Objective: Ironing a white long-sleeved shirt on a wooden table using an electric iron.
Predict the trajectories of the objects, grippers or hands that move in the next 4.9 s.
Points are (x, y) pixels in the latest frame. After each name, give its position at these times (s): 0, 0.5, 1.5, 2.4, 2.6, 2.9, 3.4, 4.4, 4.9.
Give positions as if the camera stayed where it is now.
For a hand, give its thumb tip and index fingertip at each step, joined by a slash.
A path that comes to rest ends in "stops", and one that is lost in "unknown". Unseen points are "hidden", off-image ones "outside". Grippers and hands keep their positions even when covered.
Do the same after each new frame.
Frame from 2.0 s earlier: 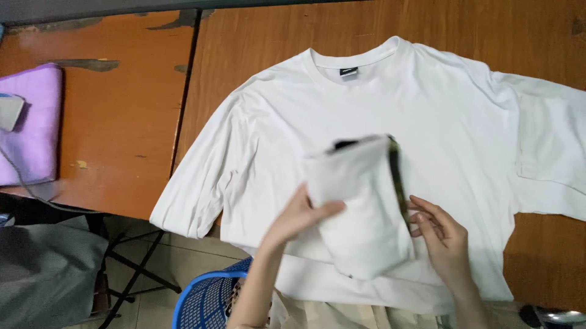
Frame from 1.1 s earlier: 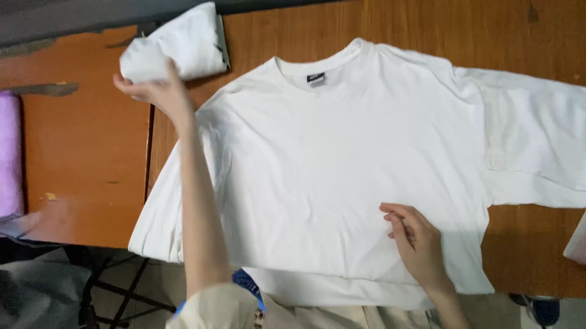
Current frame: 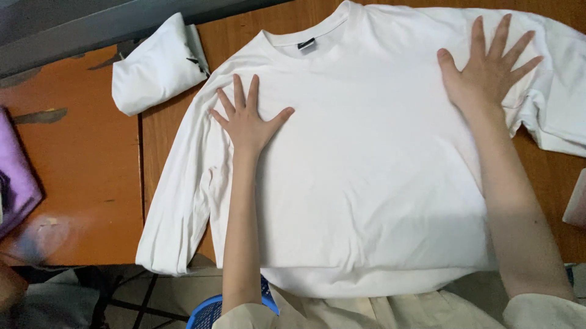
left hand: (292, 110)/(254, 77) (268, 111)/(246, 89) (253, 105)/(245, 91) (233, 131)/(230, 120) (230, 197)/(223, 192) (228, 239)/(225, 243) (261, 171)/(243, 151) (262, 115)/(245, 95) unknown
right hand: (444, 51)/(483, 18) (415, 47)/(448, 10) (410, 216)/(434, 179) (487, 227)/(485, 224) (482, 225)/(486, 227) (521, 218)/(524, 219) (456, 155)/(468, 125) (484, 130)/(490, 104) unknown

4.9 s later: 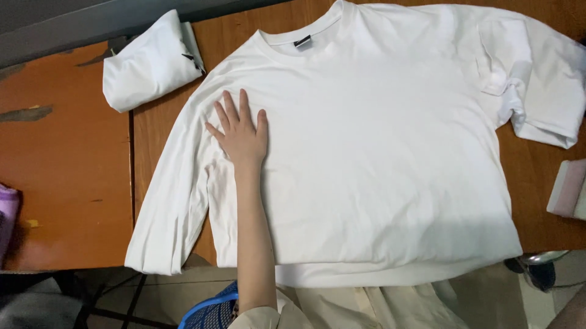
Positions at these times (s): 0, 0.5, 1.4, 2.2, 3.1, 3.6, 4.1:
pink and white electric iron: (569, 190) (507, 185) (383, 117) (370, 203) (322, 110) (324, 203) (340, 198)

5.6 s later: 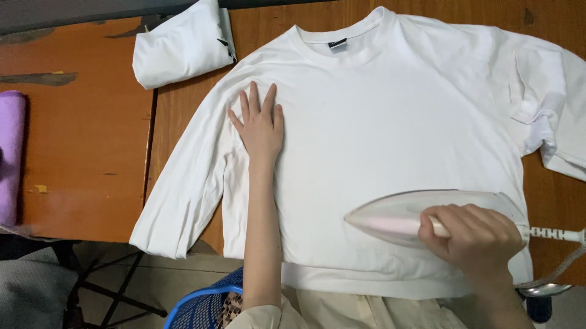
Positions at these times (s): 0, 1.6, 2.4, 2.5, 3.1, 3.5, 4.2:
pink and white electric iron: (438, 219) hidden (404, 110) (399, 130) (373, 105) (382, 160) (421, 220)

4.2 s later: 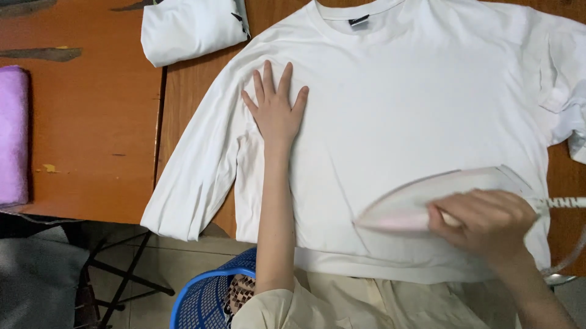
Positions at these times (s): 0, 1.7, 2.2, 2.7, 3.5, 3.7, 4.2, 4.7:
white long-sleeved shirt: (385, 129) (385, 129) (385, 129) (385, 129) (385, 129) (385, 129) (392, 151) (391, 146)
pink and white electric iron: (446, 203) hidden hidden outside stops
left hand: (304, 87)/(289, 65) (301, 89)/(289, 68) (303, 88)/(290, 67) (355, 128)/(346, 96) (331, 153)/(309, 128) (362, 124)/(347, 94) (439, 0)/(414, 31) (407, 10)/(402, 17)

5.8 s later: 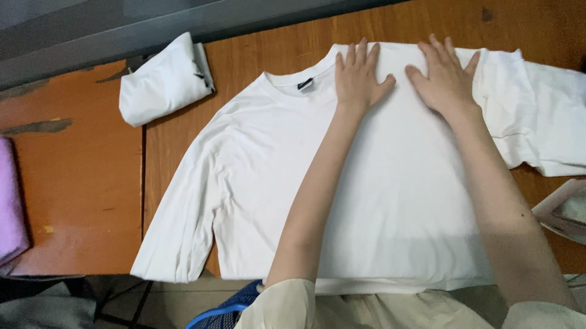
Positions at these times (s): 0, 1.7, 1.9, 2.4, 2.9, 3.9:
pink and white electric iron: (563, 209) (531, 172) (436, 175) (418, 84) (418, 90) (415, 97)
left hand: (390, 78)/(375, 45) (335, 112)/(330, 86) (324, 112)/(322, 85) (339, 116)/(339, 95) (340, 114)/(334, 89) (340, 115)/(325, 89)
right hand: (406, 67)/(416, 42) (480, 185)/(499, 163) (413, 161)/(424, 135) (389, 55)/(419, 53) (384, 66)/(409, 58) (381, 88)/(399, 67)

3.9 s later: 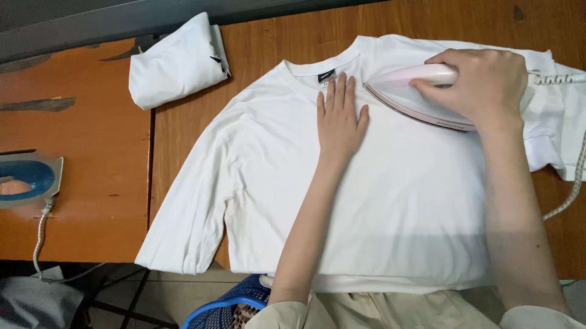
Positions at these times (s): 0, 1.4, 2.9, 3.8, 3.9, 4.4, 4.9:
pink and white electric iron: (440, 93) (428, 75) (446, 86) (431, 116) (432, 121) (442, 216) (440, 162)
left hand: (365, 106)/(352, 79) (359, 108)/(351, 78) (350, 104)/(351, 79) (345, 105)/(358, 99) stops
right hand: (414, 79)/(435, 59) (395, 56)/(423, 38) (426, 68)/(445, 54) (428, 76)/(436, 90) (422, 85)/(432, 98) (422, 218)/(432, 231) (429, 126)/(441, 141)

